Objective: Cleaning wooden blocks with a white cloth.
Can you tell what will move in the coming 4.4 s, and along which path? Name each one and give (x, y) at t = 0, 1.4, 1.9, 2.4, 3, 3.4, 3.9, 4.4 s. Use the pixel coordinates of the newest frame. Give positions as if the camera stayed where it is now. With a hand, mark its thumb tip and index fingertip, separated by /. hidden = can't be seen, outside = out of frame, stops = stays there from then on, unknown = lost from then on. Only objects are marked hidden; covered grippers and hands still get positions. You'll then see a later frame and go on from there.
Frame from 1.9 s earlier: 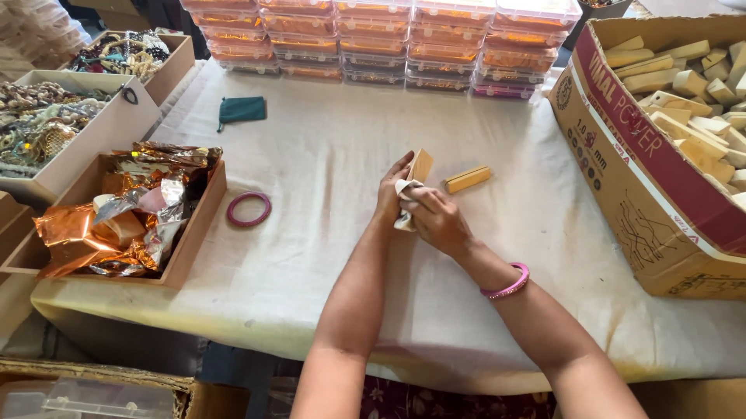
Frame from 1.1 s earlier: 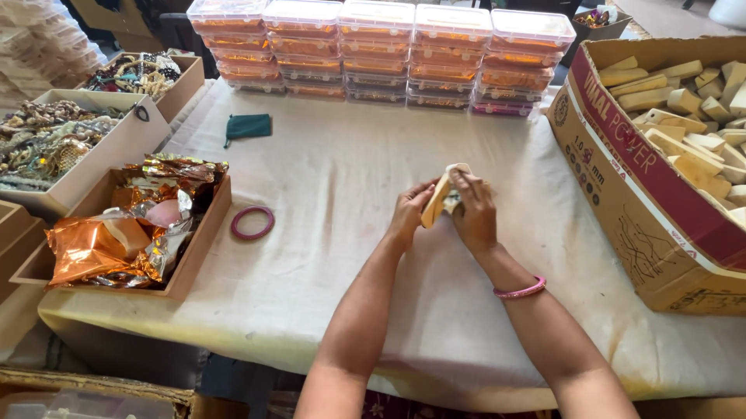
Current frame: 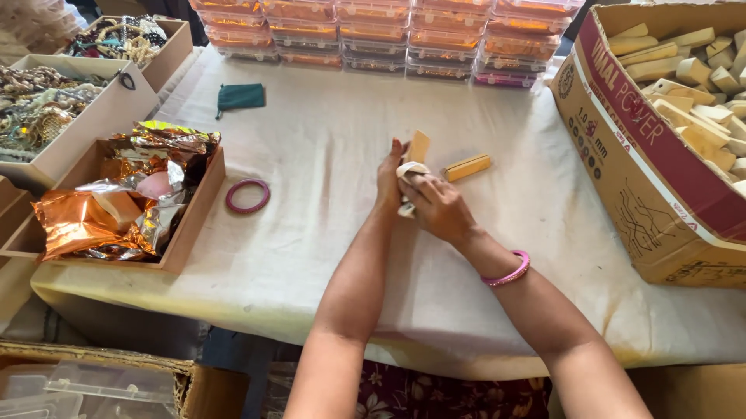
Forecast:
white cloth: (409, 183) (451, 165) (465, 155) (452, 148) (440, 147) (450, 154) (430, 139) (420, 149)
light wooden block: (415, 156) (433, 171) (446, 184) (435, 173) (425, 179) (430, 175) (418, 174) (414, 175)
left hand: (398, 142)/(416, 145) (421, 145)/(439, 148) (450, 167)/(451, 158) (420, 147)/(436, 150) (407, 145)/(434, 150) (412, 146)/(441, 149) (408, 146)/(429, 151) (405, 152)/(414, 144)
right hand: (414, 199)/(401, 180) (453, 171)/(458, 154) (468, 164)/(468, 148) (442, 161)/(446, 148) (431, 173)/(430, 160) (446, 161)/(449, 150) (439, 178)/(431, 173) (427, 187)/(423, 176)

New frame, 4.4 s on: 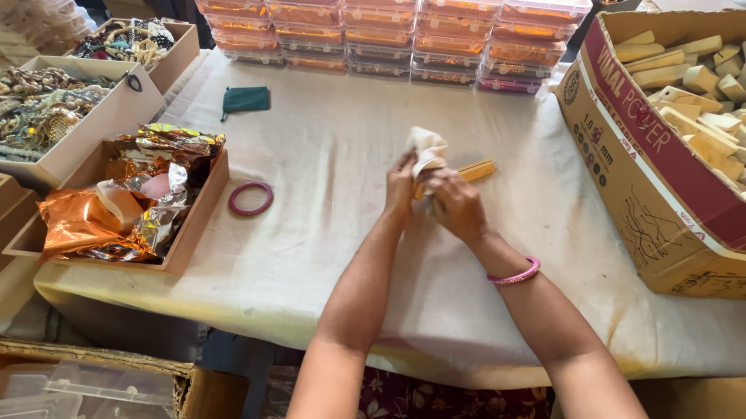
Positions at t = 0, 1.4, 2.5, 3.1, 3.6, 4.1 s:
white cloth: (427, 155) (449, 179) (425, 167) (425, 163) (434, 165) (421, 166)
light wooden block: (420, 180) (435, 174) (415, 184) (414, 184) (418, 181) (409, 179)
left hand: (412, 157)/(420, 149) (434, 159)/(435, 147) (408, 151)/(420, 143) (384, 151)/(419, 147) stops
right hand: (433, 192)/(429, 181) (445, 173)/(454, 152) (428, 196)/(416, 181) (428, 193)/(420, 181) (438, 190)/(429, 176) (425, 204)/(413, 195)

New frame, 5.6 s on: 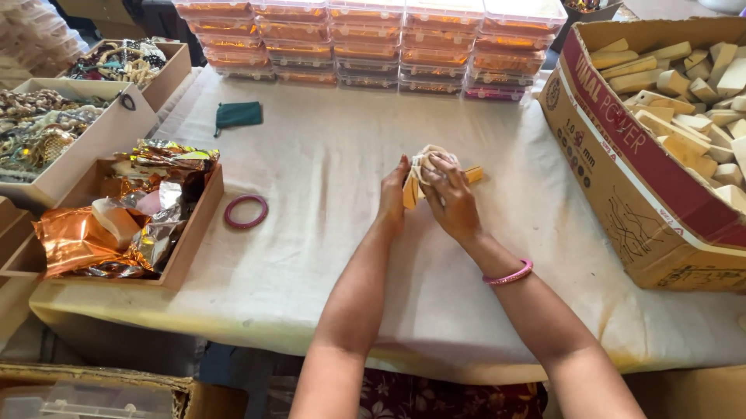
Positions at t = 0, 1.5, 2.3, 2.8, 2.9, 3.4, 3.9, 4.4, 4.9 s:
white cloth: (430, 164) (426, 164) (423, 161) (431, 160) (434, 158) (426, 162) (470, 154) (469, 175) (453, 172)
light wooden block: (411, 189) (412, 190) (410, 189) (413, 189) (415, 190) (410, 192) (417, 172) (382, 189) (382, 189)
light wooden block: (469, 177) (469, 177) (469, 177) (469, 177) (469, 177) (469, 177) (469, 177) (445, 179) (435, 187)
left hand: (396, 159)/(414, 157) (385, 156)/(420, 167) (383, 156)/(420, 166) (383, 155)/(424, 165) (388, 157)/(424, 171) (388, 152)/(424, 166) (434, 171)/(425, 164) (440, 203)/(429, 178) (436, 200)/(427, 183)
right hand: (425, 184)/(422, 169) (432, 186)/(426, 165) (430, 190)/(422, 172) (433, 186)/(426, 166) (435, 182)/(428, 164) (430, 189)/(424, 175) (470, 173)/(466, 153) (482, 173)/(476, 158) (461, 182)/(448, 169)

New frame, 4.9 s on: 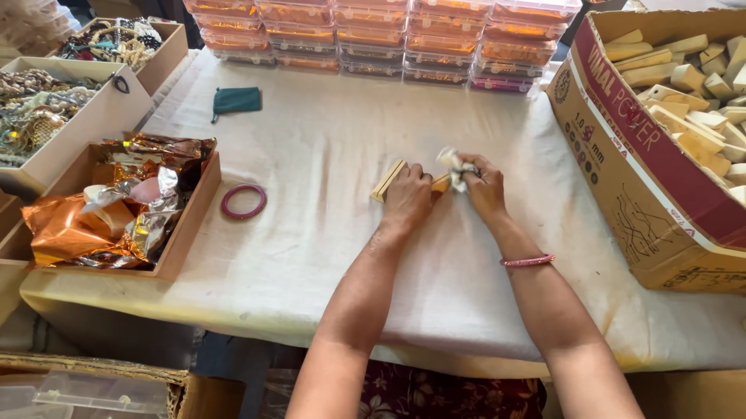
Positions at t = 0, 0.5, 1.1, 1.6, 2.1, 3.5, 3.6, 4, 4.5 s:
white cloth: (456, 166) (431, 154) (438, 157) (461, 157) (427, 178) (414, 177) (421, 171) (415, 178) (422, 179)
light wooden block: (441, 183) (424, 185) (423, 180) (441, 183) (429, 174) (418, 161) (424, 161) stops
left hand: (437, 194)/(428, 177) (419, 159)/(429, 154) (415, 152)/(429, 164) (433, 161)/(448, 168) (414, 162)/(426, 158) (400, 147)/(423, 151) (401, 149)/(425, 160) (397, 149)/(422, 155) (404, 151)/(434, 162)
right hand: (463, 178)/(451, 164) (434, 180)/(432, 160) (440, 178)/(436, 160) (459, 164)/(463, 155) (434, 184)/(426, 164) (421, 196)/(417, 179) (425, 194)/(418, 175) (428, 194)/(419, 175) (432, 190)/(426, 170)

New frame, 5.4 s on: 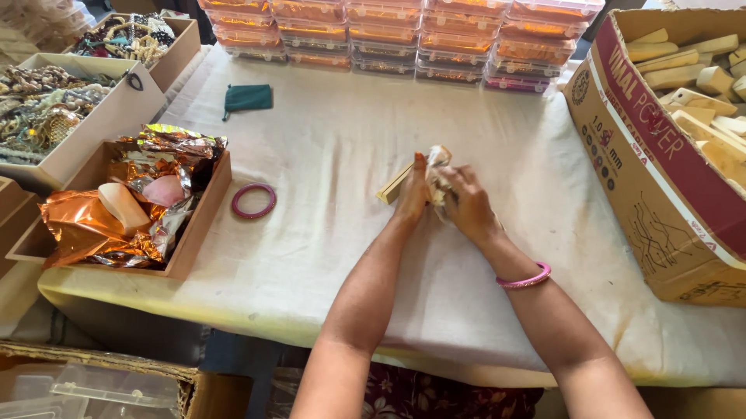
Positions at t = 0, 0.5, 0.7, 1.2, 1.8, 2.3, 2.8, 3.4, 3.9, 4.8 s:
light wooden block: (438, 166) (431, 185) (429, 184) (428, 183) (438, 173) (432, 183) (433, 182) (430, 172) (433, 168) (433, 185)
right hand: (446, 190)/(438, 171) (447, 188)/(439, 166) (451, 187)/(448, 166) (449, 187)/(447, 166) (443, 190)/(436, 170) (448, 184)/(442, 164) (453, 180)/(451, 160) (444, 191)/(436, 167) (441, 191)/(437, 170) (454, 186)/(448, 162)

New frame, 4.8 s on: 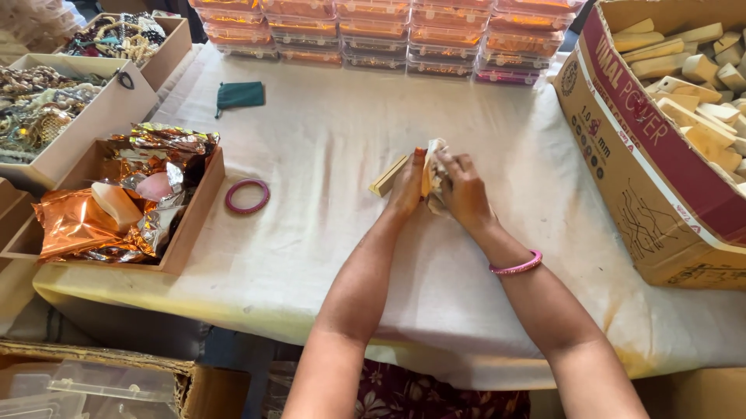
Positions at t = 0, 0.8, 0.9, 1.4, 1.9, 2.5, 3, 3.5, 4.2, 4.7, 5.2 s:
white cloth: (436, 171) (444, 173) (457, 158) (436, 176) (426, 178) (433, 163) (433, 174) (439, 160) (432, 168) (425, 177) (424, 182)
light wooden block: (427, 175) (433, 169) (442, 171) (431, 156) (431, 156) (436, 156) (433, 160) (430, 167) (426, 178) (433, 168) (430, 168)
left hand: (417, 148)/(431, 152) (414, 144)/(440, 152) (428, 148)/(447, 153) (413, 144)/(425, 147) (420, 157)/(427, 144) (424, 150)/(429, 140) (420, 142)/(437, 148) (441, 157)/(436, 158) (421, 155)/(432, 156) (417, 154)/(431, 157) (409, 151)/(429, 155)
right hand: (447, 175)/(441, 151) (449, 176)/(443, 155) (464, 165)/(463, 140) (445, 184)/(434, 162) (439, 187)/(431, 169) (447, 169)/(438, 149) (433, 175)/(428, 157) (446, 174)/(446, 154) (444, 185)/(433, 168) (435, 191)/(425, 173) (432, 193)/(421, 178)

